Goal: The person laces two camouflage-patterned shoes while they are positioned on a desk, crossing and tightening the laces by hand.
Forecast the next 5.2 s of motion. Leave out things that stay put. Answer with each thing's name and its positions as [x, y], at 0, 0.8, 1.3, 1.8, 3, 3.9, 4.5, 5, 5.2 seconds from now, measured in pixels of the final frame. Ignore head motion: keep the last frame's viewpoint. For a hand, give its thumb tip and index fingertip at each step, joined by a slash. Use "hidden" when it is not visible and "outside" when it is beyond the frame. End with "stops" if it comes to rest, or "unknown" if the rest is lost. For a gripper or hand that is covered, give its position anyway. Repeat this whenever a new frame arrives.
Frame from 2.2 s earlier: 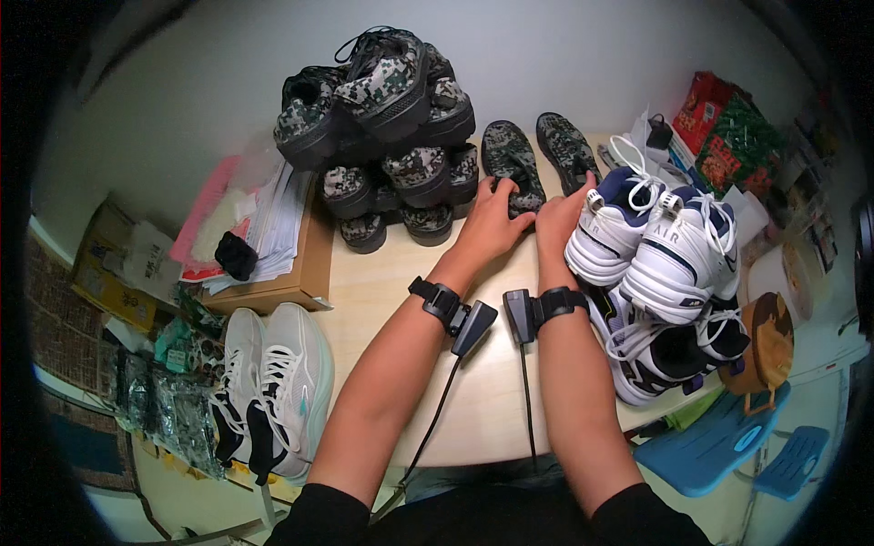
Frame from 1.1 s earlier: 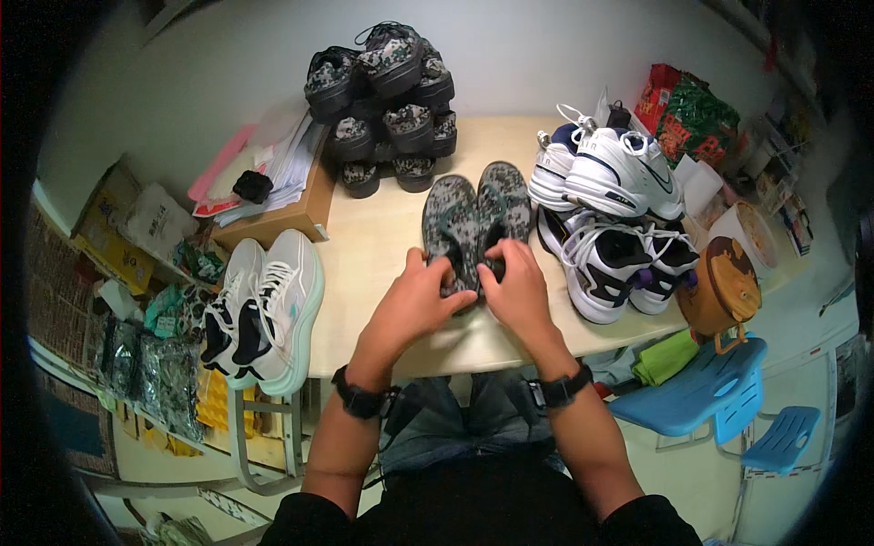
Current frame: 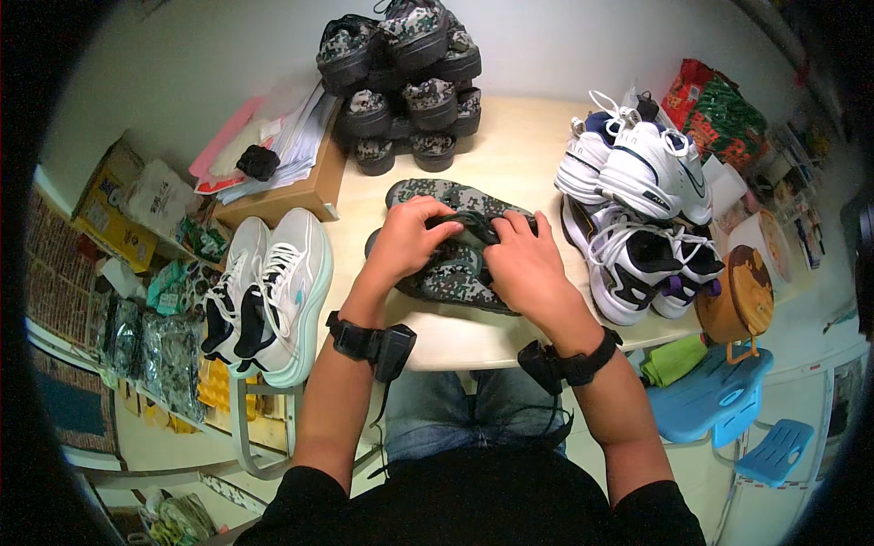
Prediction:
camouflage shoe: [448, 276] [440, 262] [425, 240] [425, 240] [425, 240] [439, 234] [444, 235] [443, 239] [436, 232]
camouflage shoe: [464, 213] [475, 219] [485, 233] stops
black shoelace: hidden [498, 211] [479, 170] [412, 161] [472, 181] [452, 185] [453, 186] [450, 187] [446, 185]
left hand: [455, 225]/[449, 216] [436, 216]/[444, 197] [476, 202]/[473, 185] [321, 126]/[333, 118] [421, 163]/[414, 173] [434, 218]/[435, 198] [449, 217]/[453, 205] [440, 205]/[442, 214] [355, 175]/[367, 174]
right hand: [503, 265]/[498, 257] [505, 235]/[509, 226] [487, 170]/[485, 169] [506, 162]/[501, 167] [542, 134]/[540, 130] [455, 211]/[454, 207] [457, 212]/[461, 208] [461, 210]/[459, 201] [476, 189]/[469, 183]

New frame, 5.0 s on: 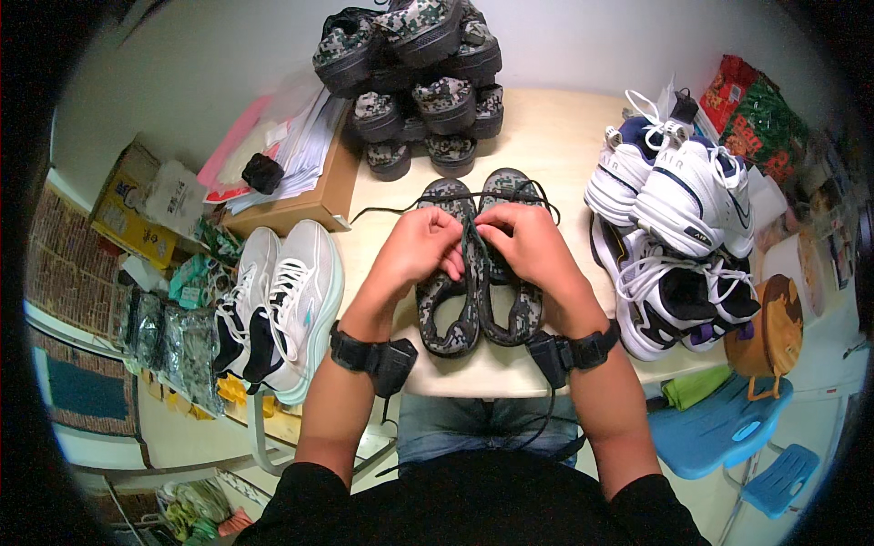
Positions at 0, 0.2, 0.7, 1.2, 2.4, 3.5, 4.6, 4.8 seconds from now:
black shoelace: [470, 198] [463, 200] [454, 227] [487, 216] [448, 222] [474, 214] stops
left hand: [458, 217]/[460, 227] [363, 188]/[376, 186] [325, 179]/[337, 183] [473, 187]/[479, 202] [207, 170]/[220, 163] [400, 176]/[406, 176] [429, 206]/[430, 206] [430, 201]/[434, 200]
right hand: [481, 225]/[479, 214] [497, 204]/[489, 196] [522, 187]/[509, 173] [508, 203]/[496, 191] [544, 165]/[525, 168] [527, 184]/[513, 167] [516, 193]/[505, 179] [511, 202]/[495, 189]

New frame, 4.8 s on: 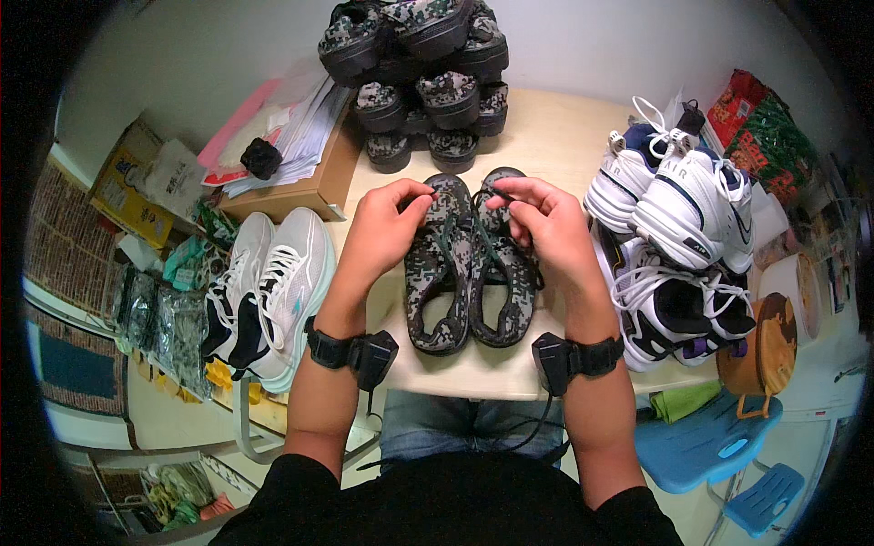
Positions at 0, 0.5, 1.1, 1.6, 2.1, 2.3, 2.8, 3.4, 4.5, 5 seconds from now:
black shoelace: [475, 209] [474, 206] [476, 202] [468, 210] [463, 213] [462, 211] [461, 214] [467, 226] [440, 238] [460, 219]
left hand: [429, 194]/[433, 194] [449, 200]/[453, 191] [463, 207]/[460, 191] [483, 248]/[445, 224] [459, 254]/[467, 219] [463, 255]/[466, 224] [448, 235]/[457, 222] [458, 225]/[460, 228] [382, 202]/[388, 195] [445, 233]/[443, 236]
right hand: [511, 200]/[495, 187] [504, 204]/[489, 192] [496, 207]/[500, 202] [495, 207]/[496, 202] [474, 224]/[472, 216] [472, 226]/[477, 218] [476, 229]/[480, 230] [477, 228]/[482, 225] [509, 194]/[494, 193] [467, 208]/[464, 206]

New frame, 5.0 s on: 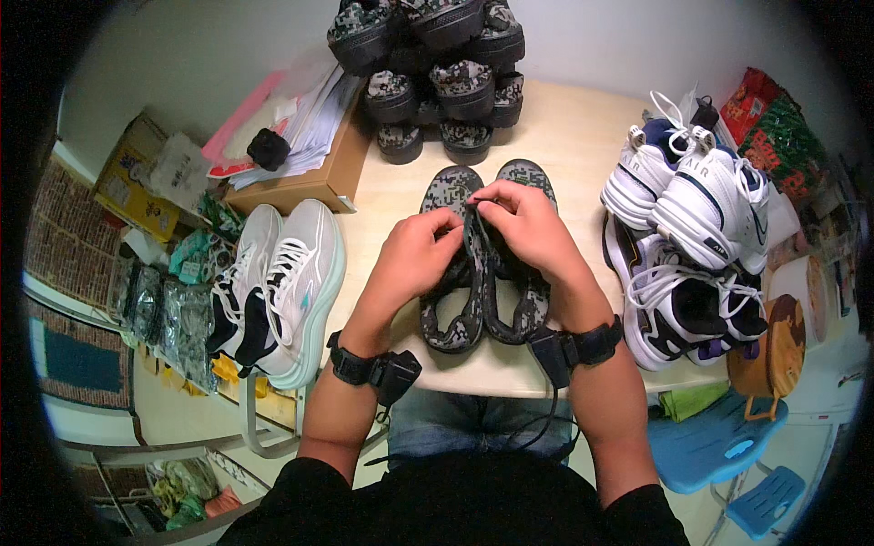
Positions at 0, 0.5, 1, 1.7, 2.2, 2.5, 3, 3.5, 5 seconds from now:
black shoelace: [472, 214] [466, 225] [444, 239] [464, 209] [476, 214] [389, 199] [476, 227] [479, 218] [483, 222]
left hand: [457, 228]/[454, 231] [404, 211]/[411, 209] [265, 191]/[281, 161] [454, 191]/[463, 187] [471, 172]/[482, 175] [241, 120]/[237, 124] [466, 232]/[464, 229] [470, 228]/[466, 224] [473, 228]/[472, 217]
right hand: [480, 203]/[477, 201] [503, 194]/[489, 198] [661, 105]/[624, 69] [468, 168]/[469, 160] [481, 176]/[472, 164] [507, 231]/[502, 210] [477, 245]/[483, 201] [497, 239]/[491, 190] [494, 229]/[497, 223]

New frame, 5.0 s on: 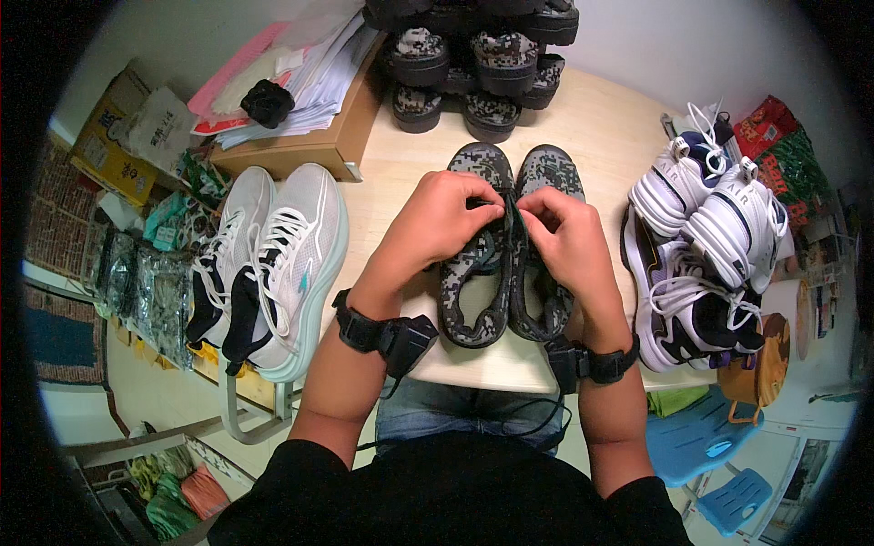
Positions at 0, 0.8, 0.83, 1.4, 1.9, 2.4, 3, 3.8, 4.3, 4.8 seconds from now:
black shoelace: [509, 205] [527, 200] [529, 200] [542, 209] [523, 199] [517, 190] [518, 195] [521, 192] [515, 210] [517, 207]
left hand: [497, 210]/[497, 198] [491, 187]/[485, 175] [490, 178]/[485, 169] [501, 188]/[505, 177] [503, 194]/[498, 185] [498, 189]/[498, 186] [488, 197]/[493, 189] [500, 201]/[506, 187] [478, 198]/[470, 205] [452, 169]/[450, 160]
right hand: [522, 214]/[524, 208] [604, 176]/[592, 177] [596, 181]/[587, 185] [686, 193]/[673, 225] [546, 226]/[550, 223] [530, 204]/[523, 193] [556, 191]/[547, 182] [535, 198]/[530, 188] [552, 209]/[559, 224] [580, 176]/[582, 206]

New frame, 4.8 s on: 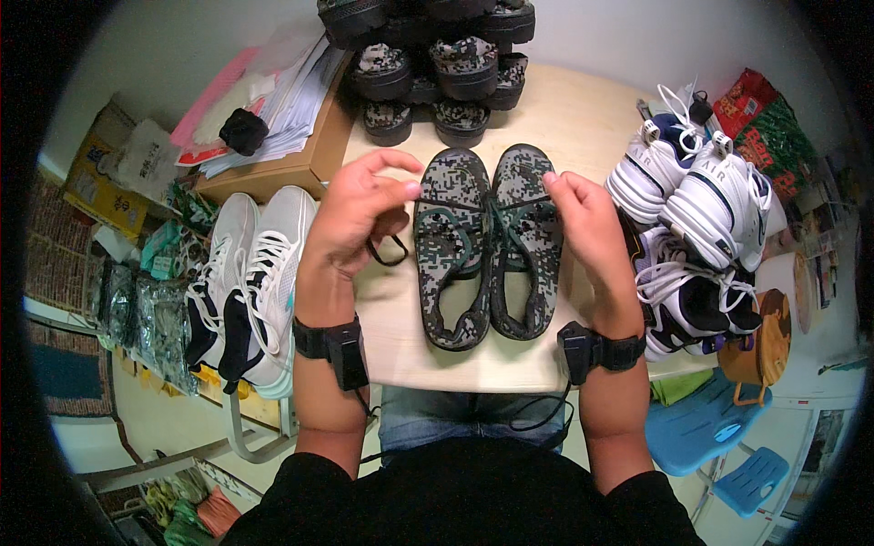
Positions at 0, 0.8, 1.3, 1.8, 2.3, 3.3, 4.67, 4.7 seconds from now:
camouflage shoe: [524, 239] [524, 239] [524, 239] [524, 239] [509, 229] [512, 225] [521, 233] [521, 233]
black shoelace: [488, 209] [477, 194] [479, 195] [486, 196] [485, 199] [494, 196] [488, 188] [488, 189]
left hand: [417, 179]/[417, 171] [311, 155]/[313, 129] [363, 137]/[383, 124] [466, 197]/[469, 190] [469, 204]/[474, 195] [452, 200]/[464, 156] [486, 215]/[480, 196] [488, 214]/[482, 197]
right hand: [550, 171]/[556, 202] [584, 158]/[575, 165] [586, 167]/[572, 166] [519, 200]/[526, 186] [500, 215]/[502, 206] [512, 199]/[502, 199] [499, 215]/[501, 207] [498, 215]/[500, 207]

